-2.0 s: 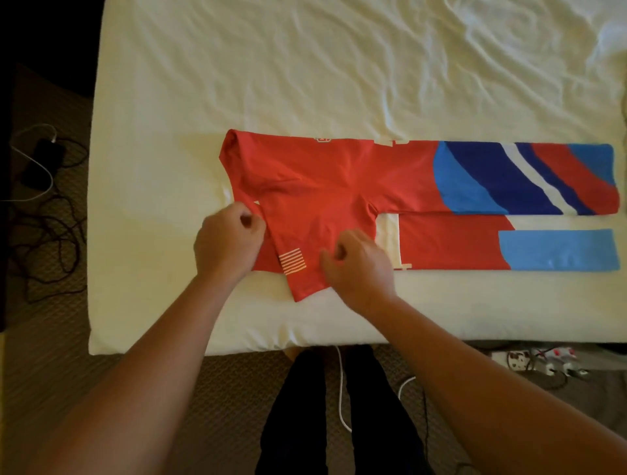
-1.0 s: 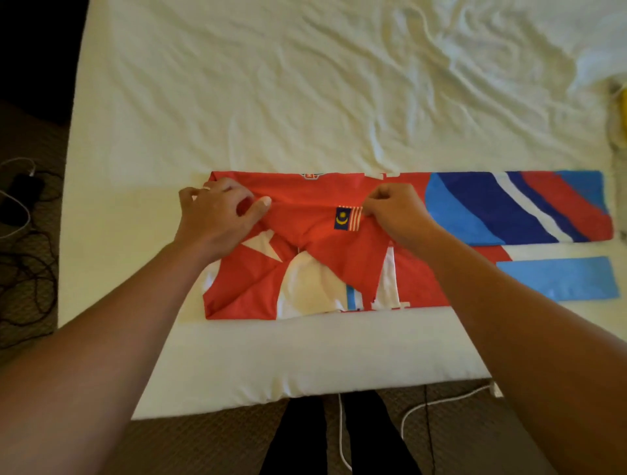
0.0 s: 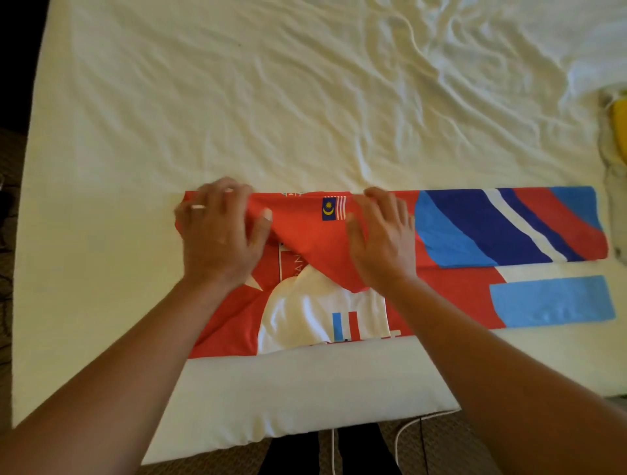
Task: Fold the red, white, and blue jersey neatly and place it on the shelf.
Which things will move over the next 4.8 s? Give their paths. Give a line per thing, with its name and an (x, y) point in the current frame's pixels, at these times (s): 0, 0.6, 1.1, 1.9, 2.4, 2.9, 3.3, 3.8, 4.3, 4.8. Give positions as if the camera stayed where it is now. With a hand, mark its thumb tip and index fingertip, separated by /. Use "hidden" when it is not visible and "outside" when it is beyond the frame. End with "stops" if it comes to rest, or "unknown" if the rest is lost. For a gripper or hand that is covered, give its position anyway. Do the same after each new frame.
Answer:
red, white and blue jersey: (416, 264) (391, 268) (380, 264) (415, 265) (345, 276) (264, 288) (263, 289) (293, 262) (291, 267) (289, 269)
left hand: (264, 209)/(247, 192) (352, 276)/(334, 243) (549, 327)/(541, 302) (611, 307)/(600, 303) (383, 350)/(372, 329) (202, 350)/(193, 342) (170, 345)/(160, 332) (249, 237)/(220, 203) (251, 288)/(224, 250) (234, 224)/(230, 189)
right hand: (355, 214)/(357, 198) (399, 239)/(401, 209) (577, 209)/(560, 199) (582, 188)/(588, 189) (354, 202)/(363, 202) (204, 208)/(210, 208) (210, 199)/(210, 206) (348, 242)/(358, 205) (340, 299)/(347, 254) (366, 212)/(353, 184)

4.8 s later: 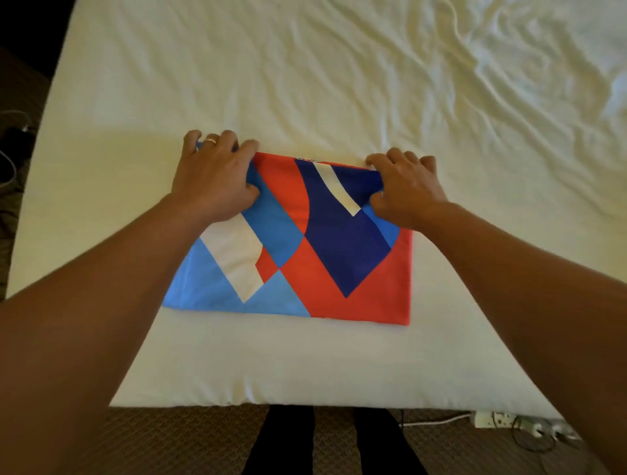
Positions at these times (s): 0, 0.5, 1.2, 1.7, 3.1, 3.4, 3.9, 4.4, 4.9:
red, white and blue jersey: (294, 240) (311, 154) (313, 298) (317, 298) (324, 307) (310, 347) hidden hidden hidden
left hand: (246, 183)/(247, 147) (197, 104)/(178, 95) (267, 408)/(246, 400) (275, 228)/(269, 208) (237, 288)/(224, 294) (156, 347)/(157, 338) unknown
right hand: (381, 191)/(372, 163) (447, 126)/(450, 129) (403, 361)/(409, 346) (369, 220)/(363, 207) (404, 270)/(402, 266) (398, 269)/(395, 250) unknown

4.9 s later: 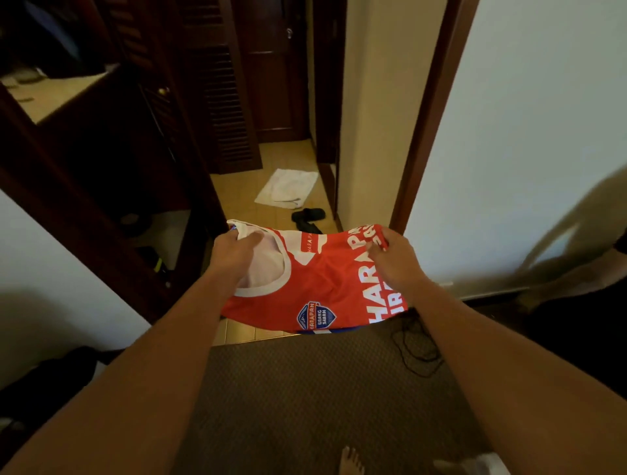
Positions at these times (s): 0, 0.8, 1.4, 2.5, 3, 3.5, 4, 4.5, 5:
red, white and blue jersey: (313, 279) (256, 154) (266, 101) (215, 62) (173, 67) (149, 92) (149, 143) (139, 151) (121, 157)
left hand: (257, 228)/(249, 230) (217, 123)/(215, 132) (233, 87)/(238, 90) (189, 57)/(192, 55) (147, 65)/(142, 66) (127, 88)/(123, 92) (133, 141)/(131, 142) (123, 152)/(114, 148) (107, 161)/(100, 158)
right hand: (368, 237)/(368, 237) (289, 129)/(291, 131) (290, 84)/(292, 82) (227, 50)/(225, 49) (175, 53)/(171, 53) (143, 77)/(137, 79) (141, 129)/(136, 129) (132, 134)/(126, 134) (117, 141)/(111, 141)

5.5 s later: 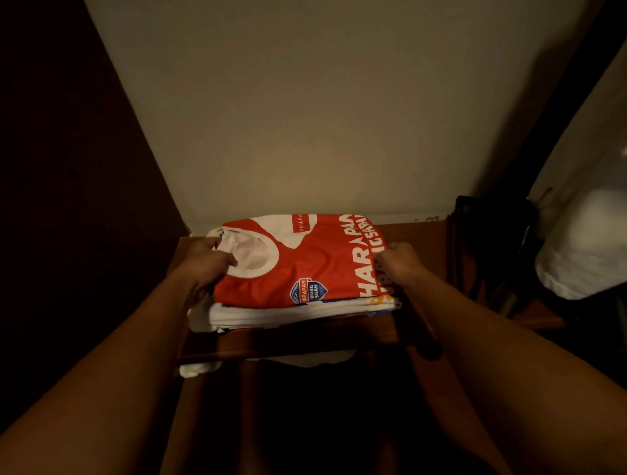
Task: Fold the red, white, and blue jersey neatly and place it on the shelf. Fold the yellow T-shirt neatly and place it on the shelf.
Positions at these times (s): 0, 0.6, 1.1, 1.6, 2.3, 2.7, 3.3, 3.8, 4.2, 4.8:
left hand: (236, 266)/(230, 244) (283, 245)/(266, 229) (277, 260)/(259, 242) (299, 264)/(282, 243) unknown
right hand: (376, 254)/(375, 257) (341, 243)/(352, 224) (322, 262)/(333, 237) (346, 253)/(355, 237) unknown

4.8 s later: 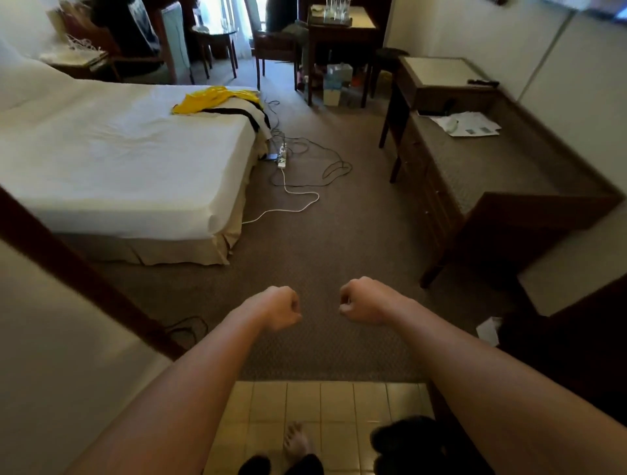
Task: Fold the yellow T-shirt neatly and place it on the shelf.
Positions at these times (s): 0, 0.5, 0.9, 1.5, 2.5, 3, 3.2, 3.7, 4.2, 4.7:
yellow T-shirt: (211, 99) (211, 99) (211, 99) (211, 99) (211, 99) (211, 99) (211, 99) (211, 99) (214, 106) (206, 87)
left hand: (300, 316)/(299, 314) (286, 184)/(283, 186) (285, 130)/(283, 131) (259, 83)/(258, 86) (208, 60)/(206, 64) (183, 55)/(182, 58) (178, 59)/(177, 62) (181, 82)/(181, 84) (182, 92)/(182, 94) (179, 84)/(180, 86)
right hand: (341, 307)/(344, 311) (320, 180)/(321, 185) (314, 125)/(315, 129) (290, 83)/(291, 87) (233, 55)/(235, 58) (208, 58)/(209, 62) (202, 69)/(204, 72) (208, 91)/(208, 94) (193, 92)/(187, 92) (188, 74)/(190, 75)

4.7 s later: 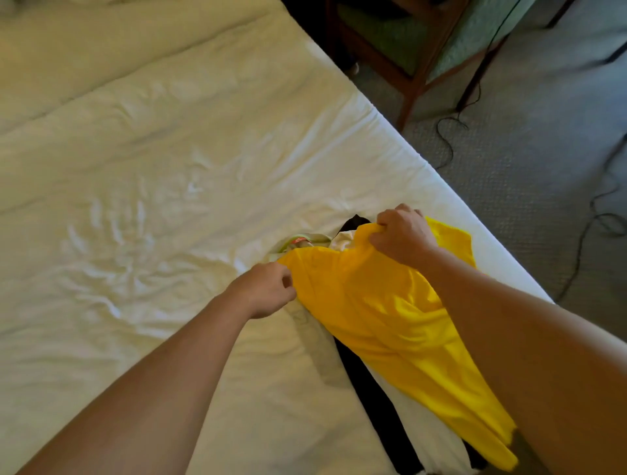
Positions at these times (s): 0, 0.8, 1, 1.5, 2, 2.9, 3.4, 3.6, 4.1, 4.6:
yellow T-shirt: (392, 304) outside hidden outside outside outside outside outside outside hidden
left hand: (293, 289)/(290, 292) outside outside unknown

